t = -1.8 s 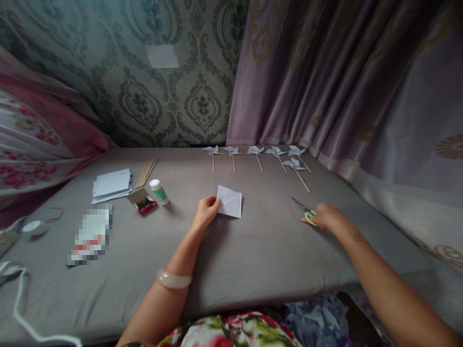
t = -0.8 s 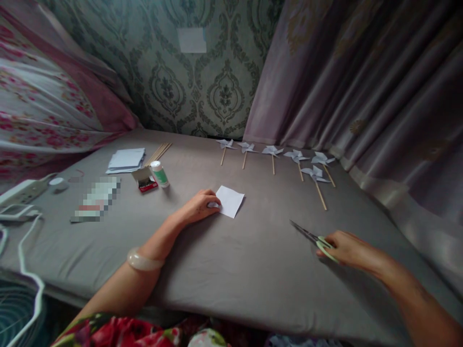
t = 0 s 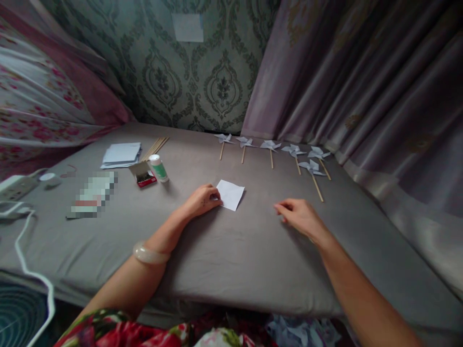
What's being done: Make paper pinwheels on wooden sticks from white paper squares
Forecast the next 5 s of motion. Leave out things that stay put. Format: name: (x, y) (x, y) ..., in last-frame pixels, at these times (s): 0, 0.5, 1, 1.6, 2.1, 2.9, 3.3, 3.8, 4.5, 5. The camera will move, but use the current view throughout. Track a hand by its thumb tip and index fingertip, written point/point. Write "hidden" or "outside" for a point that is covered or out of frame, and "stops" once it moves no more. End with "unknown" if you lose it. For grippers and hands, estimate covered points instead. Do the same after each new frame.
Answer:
white paper square: (230, 195) (222, 192) (221, 192) (222, 189) (221, 194) stops
green and white glue bottle: (158, 169) (158, 169) (158, 169) (158, 169) (158, 170) (200, 172) (223, 179) (250, 174) (233, 184) (227, 185)
left hand: (222, 203)/(220, 201) (217, 200)/(218, 202) (216, 200)/(219, 198) (213, 199)/(219, 200) (159, 171)/(150, 169) (205, 176)/(201, 172) (224, 183)/(221, 179) (220, 203)/(222, 207) (216, 206)/(217, 211) (216, 206)/(219, 207)
right hand: (276, 206)/(275, 211) (232, 192)/(232, 190) (232, 191)/(232, 191) (218, 203)/(216, 197) (219, 202)/(218, 201) (220, 190)/(221, 181) (223, 187)/(226, 181) (253, 176)/(255, 175) (230, 182)/(233, 175) (221, 184)/(225, 177)

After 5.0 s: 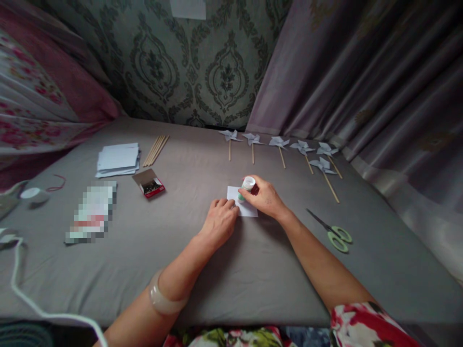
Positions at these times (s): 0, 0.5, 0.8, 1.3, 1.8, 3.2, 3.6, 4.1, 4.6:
green and white glue bottle: (245, 191) (247, 193) (255, 184) (247, 191) stops
right hand: (240, 191)/(242, 183) (241, 193)/(242, 190) (250, 183)/(251, 180) (243, 192)/(243, 189) (239, 192)/(245, 189) (242, 194)/(244, 192) stops

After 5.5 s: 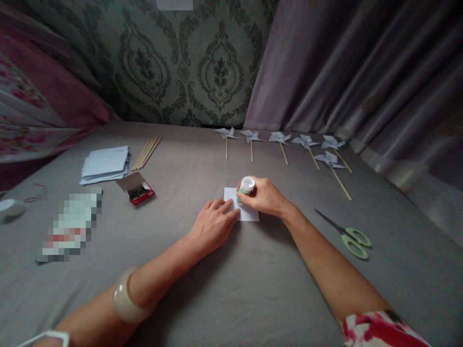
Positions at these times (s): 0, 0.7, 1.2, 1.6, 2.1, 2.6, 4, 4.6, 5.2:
green and white glue bottle: (245, 191) (243, 191) (245, 190) (243, 191) (245, 190) (269, 171) (205, 186) (162, 182) (159, 185)
left hand: (235, 219)/(238, 215) (236, 219)/(238, 215) (236, 219)/(239, 216) (235, 219)/(238, 216) (236, 220)/(239, 215) (235, 220)/(240, 213) (215, 192)/(210, 189) (168, 183)/(164, 182) (167, 184)/(158, 186)
right hand: (239, 196)/(239, 194) (240, 195)/(239, 193) (239, 196)/(239, 194) (239, 196)/(239, 193) (239, 195)/(239, 193) (263, 165)/(263, 169) (226, 192)/(226, 199) (260, 200)/(259, 195) (248, 215)/(248, 213)

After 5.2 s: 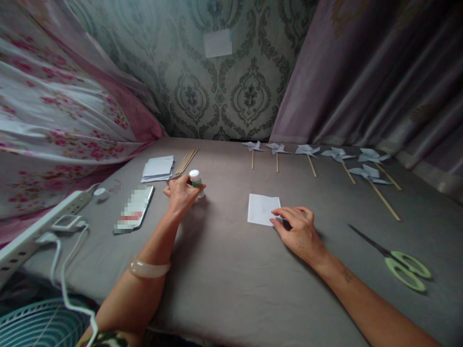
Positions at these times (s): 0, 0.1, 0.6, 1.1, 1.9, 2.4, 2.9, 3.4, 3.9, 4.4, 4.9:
white paper square: (264, 210) (264, 210) (264, 210) (264, 210) (264, 207) (262, 203) stops
left hand: (203, 184)/(196, 186) (204, 185)/(196, 186) (205, 187)/(193, 186) (228, 213)/(225, 212) (259, 222)/(259, 224) (257, 218)/(256, 221) (263, 223)/(259, 223) (257, 217)/(257, 222) (258, 217)/(257, 220) (258, 216)/(259, 216) (259, 216)/(261, 214)
right hand: (273, 218)/(273, 217) (270, 221)/(271, 220) (268, 222)/(268, 223) (267, 223)/(268, 226) (272, 223)/(270, 221) (277, 215)/(271, 216) (265, 221)/(264, 222) (265, 214)/(262, 219) (267, 212)/(265, 216) stops

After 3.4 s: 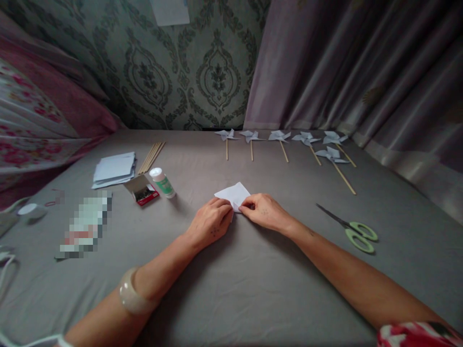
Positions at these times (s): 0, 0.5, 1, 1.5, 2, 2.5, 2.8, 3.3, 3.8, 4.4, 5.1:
left hand: (233, 212)/(233, 216) (234, 212)/(234, 215) (234, 211)/(236, 211) (235, 211)/(238, 208) (236, 209)/(238, 208) (236, 209)/(237, 209) (236, 209)/(236, 209) (237, 211)/(237, 209) (232, 211)/(232, 213) (228, 214)/(224, 220) (234, 209)/(233, 210)
right hand: (241, 208)/(239, 212) (243, 205)/(242, 209) (242, 205)/(244, 209) (242, 205)/(244, 209) (243, 205)/(244, 209) (242, 206)/(244, 209) (243, 205)/(244, 209) (244, 205)/(244, 208) (251, 198)/(242, 198) (243, 204)/(236, 204) (257, 179)/(256, 181)

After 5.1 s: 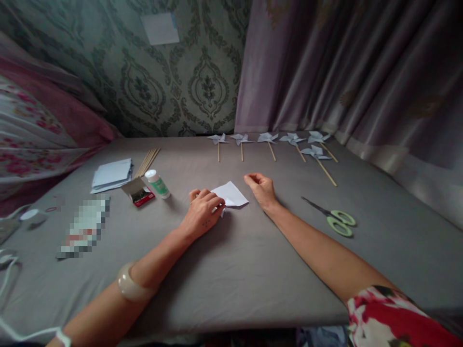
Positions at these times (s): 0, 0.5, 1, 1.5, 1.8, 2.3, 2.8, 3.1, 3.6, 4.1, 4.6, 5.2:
left hand: (224, 205)/(223, 206) (238, 207)/(238, 209) (223, 202)/(226, 204) (217, 200)/(220, 201) (215, 202)/(219, 205) (219, 201)/(220, 201) (219, 203)/(220, 205) (219, 203)/(221, 204) (219, 202)/(221, 205) (219, 201)/(221, 205) (220, 201)/(223, 203) (220, 201)/(224, 203)
right hand: (245, 176)/(244, 178) (242, 177)/(245, 179) (244, 186)/(240, 183) (233, 198)/(230, 198) (230, 203)/(229, 206) (226, 210)/(228, 211) (227, 200)/(225, 202) (228, 198)/(225, 195) (227, 198)/(226, 191) (227, 198)/(228, 186) stops

